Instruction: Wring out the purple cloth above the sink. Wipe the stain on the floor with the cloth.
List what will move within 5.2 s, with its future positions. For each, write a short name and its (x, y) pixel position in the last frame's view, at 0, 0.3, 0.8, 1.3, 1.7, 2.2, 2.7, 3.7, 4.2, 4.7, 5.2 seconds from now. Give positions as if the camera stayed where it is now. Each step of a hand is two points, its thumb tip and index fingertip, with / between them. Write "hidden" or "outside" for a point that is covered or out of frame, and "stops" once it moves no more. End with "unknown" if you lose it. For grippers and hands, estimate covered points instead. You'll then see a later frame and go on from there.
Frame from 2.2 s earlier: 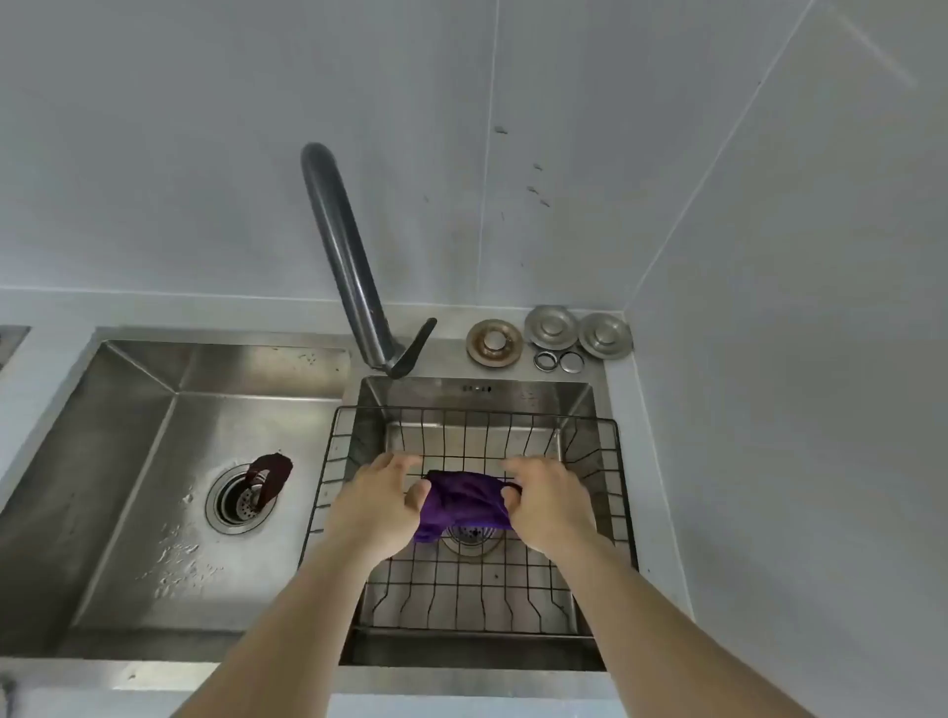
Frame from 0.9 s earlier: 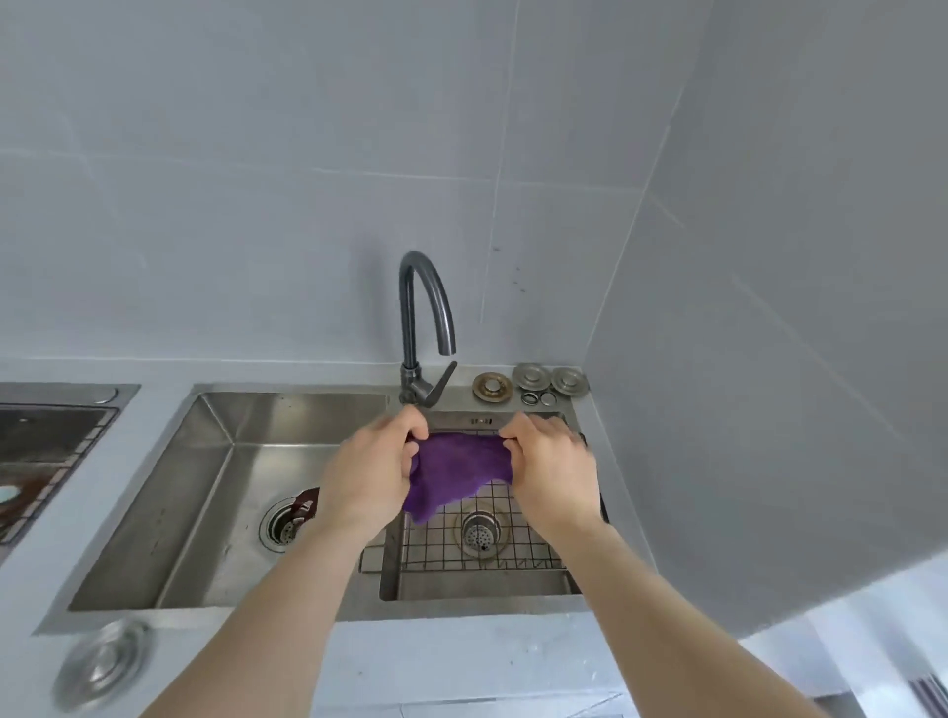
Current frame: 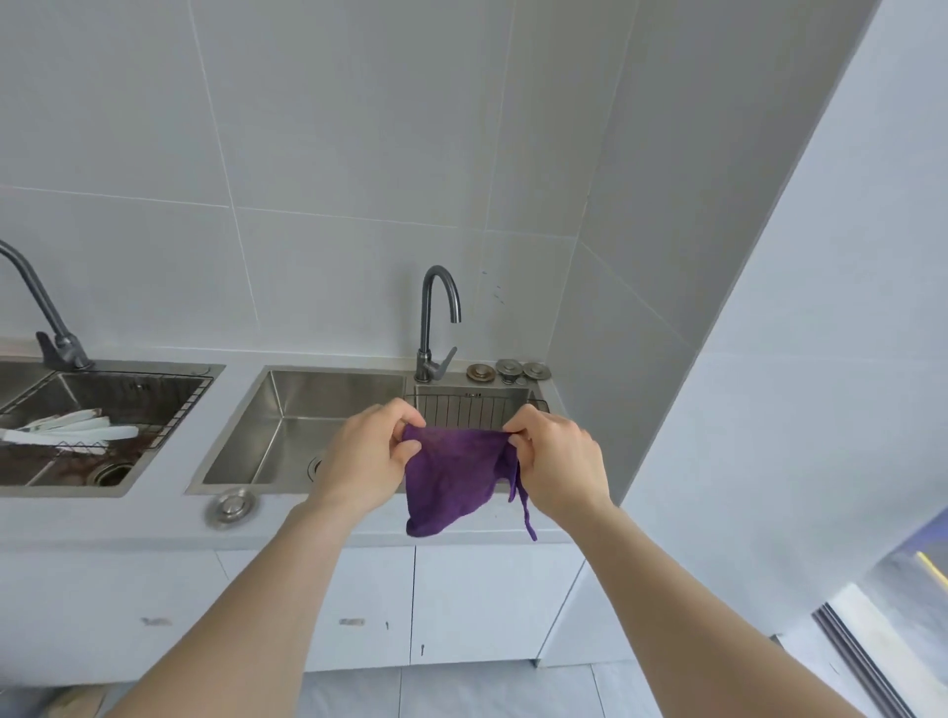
purple cloth: (456, 472) (527, 550) outside outside outside outside outside outside outside outside outside
left hand: (410, 443)/(421, 429) (478, 508)/(486, 500) (507, 696)/(515, 686) outside outside outside outside outside stops
right hand: (530, 434)/(515, 433) (605, 493)/(585, 492) (626, 679)/(611, 677) outside outside outside outside outside outside outside outside

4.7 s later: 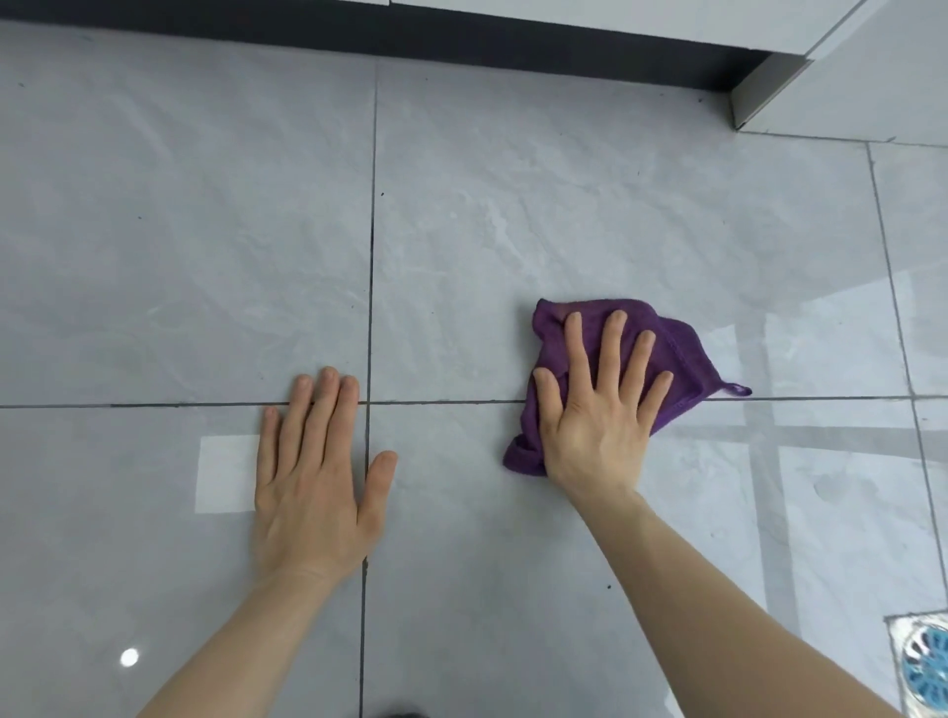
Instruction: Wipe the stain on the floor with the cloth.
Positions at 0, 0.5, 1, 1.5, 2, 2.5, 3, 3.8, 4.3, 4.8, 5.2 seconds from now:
purple cloth: (607, 373) (494, 453) (542, 489) (620, 485) (621, 425) (508, 519) (617, 500) (518, 379) (659, 514) (640, 502) (525, 379)
left hand: (377, 447)/(337, 381) (376, 446)/(336, 381) (377, 451)/(336, 383) (378, 448)/(337, 382) (395, 461)/(357, 392) (369, 451)/(331, 386) (379, 449)/(341, 382) stops
right hand: (548, 371)/(580, 324) (427, 482)/(444, 415) (553, 435)/(551, 461) (550, 475)/(580, 419) (573, 406)/(579, 362) (470, 562)/(454, 511) (572, 518)/(574, 464) (496, 424)/(499, 383) (631, 481)/(657, 481) (603, 461)/(668, 424) (490, 344)/(531, 306)

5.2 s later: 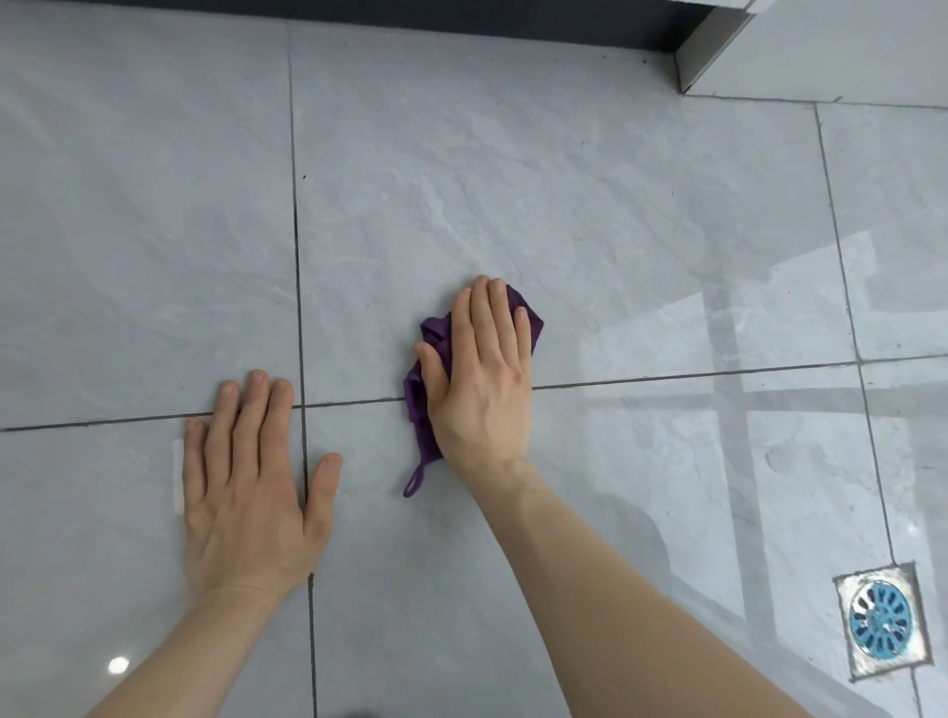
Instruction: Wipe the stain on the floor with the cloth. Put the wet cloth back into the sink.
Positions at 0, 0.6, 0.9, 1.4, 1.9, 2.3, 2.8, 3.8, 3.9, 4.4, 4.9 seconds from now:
purple cloth: (471, 370) (452, 390) (446, 392) (443, 396) (444, 483) (467, 559) (779, 479) hidden hidden hidden hidden
left hand: (320, 452)/(266, 384) (317, 453)/(268, 386) (323, 454)/(272, 387) (424, 432)/(451, 352) (409, 509)/(411, 483) (457, 587)/(426, 576) (683, 565)/(586, 363) unknown
right hand: (432, 336)/(474, 293) (428, 448)/(487, 319) (422, 429)/(462, 340) (458, 427)/(447, 366) (496, 506)/(463, 490) (481, 585)/(478, 539) (863, 602)/(926, 402) unknown

